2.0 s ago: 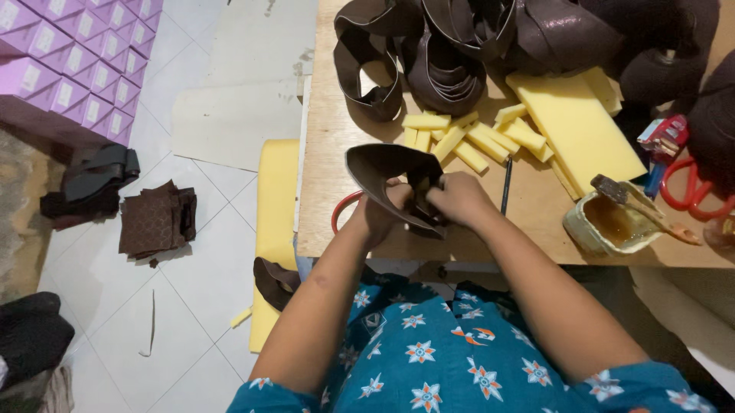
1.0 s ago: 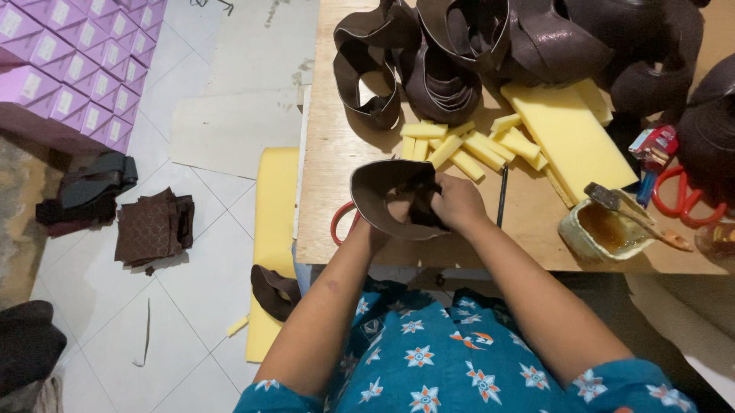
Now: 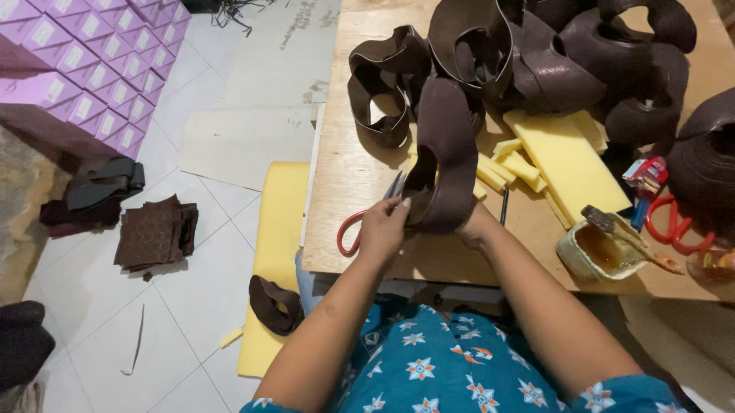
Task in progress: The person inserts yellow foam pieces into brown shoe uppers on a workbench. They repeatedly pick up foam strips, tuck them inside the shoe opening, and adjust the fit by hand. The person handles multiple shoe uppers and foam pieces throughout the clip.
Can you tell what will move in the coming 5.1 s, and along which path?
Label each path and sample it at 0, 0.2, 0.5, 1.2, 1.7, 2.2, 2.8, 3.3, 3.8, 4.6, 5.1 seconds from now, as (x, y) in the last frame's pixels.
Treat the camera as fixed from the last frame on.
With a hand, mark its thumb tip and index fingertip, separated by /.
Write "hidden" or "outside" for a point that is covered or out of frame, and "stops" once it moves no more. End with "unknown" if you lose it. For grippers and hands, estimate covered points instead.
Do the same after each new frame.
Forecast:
brown leather shoe upper: (443, 166) (452, 183) (465, 200) (381, 228) (326, 274) (324, 253) (356, 263) (370, 229) (359, 239) (406, 289) (404, 295)
left hand: (406, 205)/(401, 203) (409, 210)/(414, 202) (412, 213)/(412, 200) (387, 211)/(401, 205) (384, 229)/(386, 217) (398, 250)/(400, 230) (417, 264)/(413, 236) (412, 238)/(413, 229) (413, 244)/(415, 223) (390, 230)/(381, 219) (391, 227)/(388, 225)
right hand: (427, 208)/(423, 195) (430, 208)/(423, 196) (433, 211)/(428, 199) (409, 220)/(410, 199) (397, 242)/(396, 227) (390, 240)/(392, 223) (399, 247)/(400, 236) (406, 225)/(419, 226) (408, 230)/(422, 205) (412, 240)/(425, 230) (414, 250)/(418, 227)

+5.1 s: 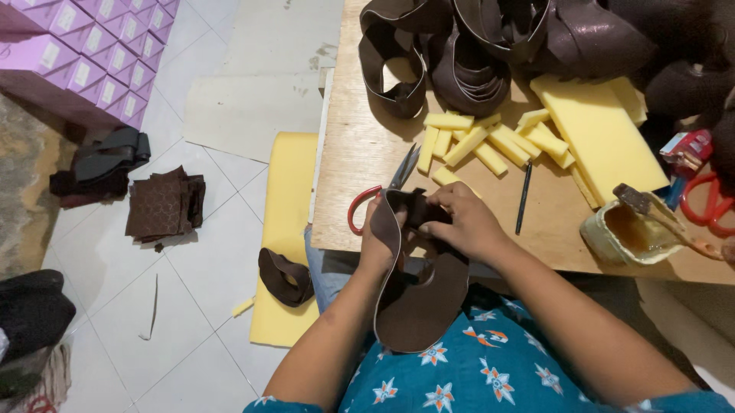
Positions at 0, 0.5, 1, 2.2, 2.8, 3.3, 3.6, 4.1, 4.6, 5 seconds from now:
brown leather shoe upper: (416, 273) (420, 269) (397, 207) (414, 219) (412, 219) (413, 219) (411, 221) (411, 225) (410, 224) (405, 217)
left hand: (404, 204)/(400, 202) (412, 209)/(405, 182) (452, 193)/(443, 196) (448, 201)/(442, 209) (448, 202)/(453, 193) (446, 200)/(446, 194) (454, 200)/(454, 192) (454, 199)/(450, 186) (461, 216)/(461, 195) (472, 224)/(470, 216)
right hand: (427, 228)/(431, 204) (429, 222)/(438, 211) (453, 209)/(451, 192) (466, 190)/(469, 170) (458, 196)/(462, 168) (459, 188)/(467, 168) (458, 189)/(465, 170) (461, 194)/(458, 180) (469, 185)/(461, 181) (458, 189)/(460, 177)

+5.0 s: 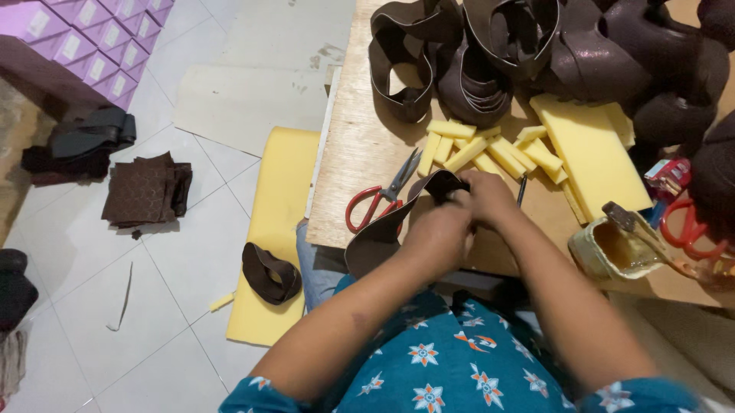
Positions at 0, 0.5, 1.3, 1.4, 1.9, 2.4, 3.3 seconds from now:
brown leather shoe upper: (400, 220) (444, 229) (447, 249) (448, 249) (444, 256) (441, 258) (439, 259)
left hand: (467, 231)/(465, 223) (428, 183)/(423, 164) (423, 203)/(421, 193) (420, 201)/(421, 193) (425, 214)/(425, 182) (429, 211)/(445, 195) (425, 212)/(436, 209)
right hand: (453, 196)/(455, 185) (451, 201)/(453, 154) (450, 208)/(451, 193) (450, 207)/(451, 195) (446, 208)/(447, 197) (451, 220)/(449, 206) (456, 228)/(445, 215)

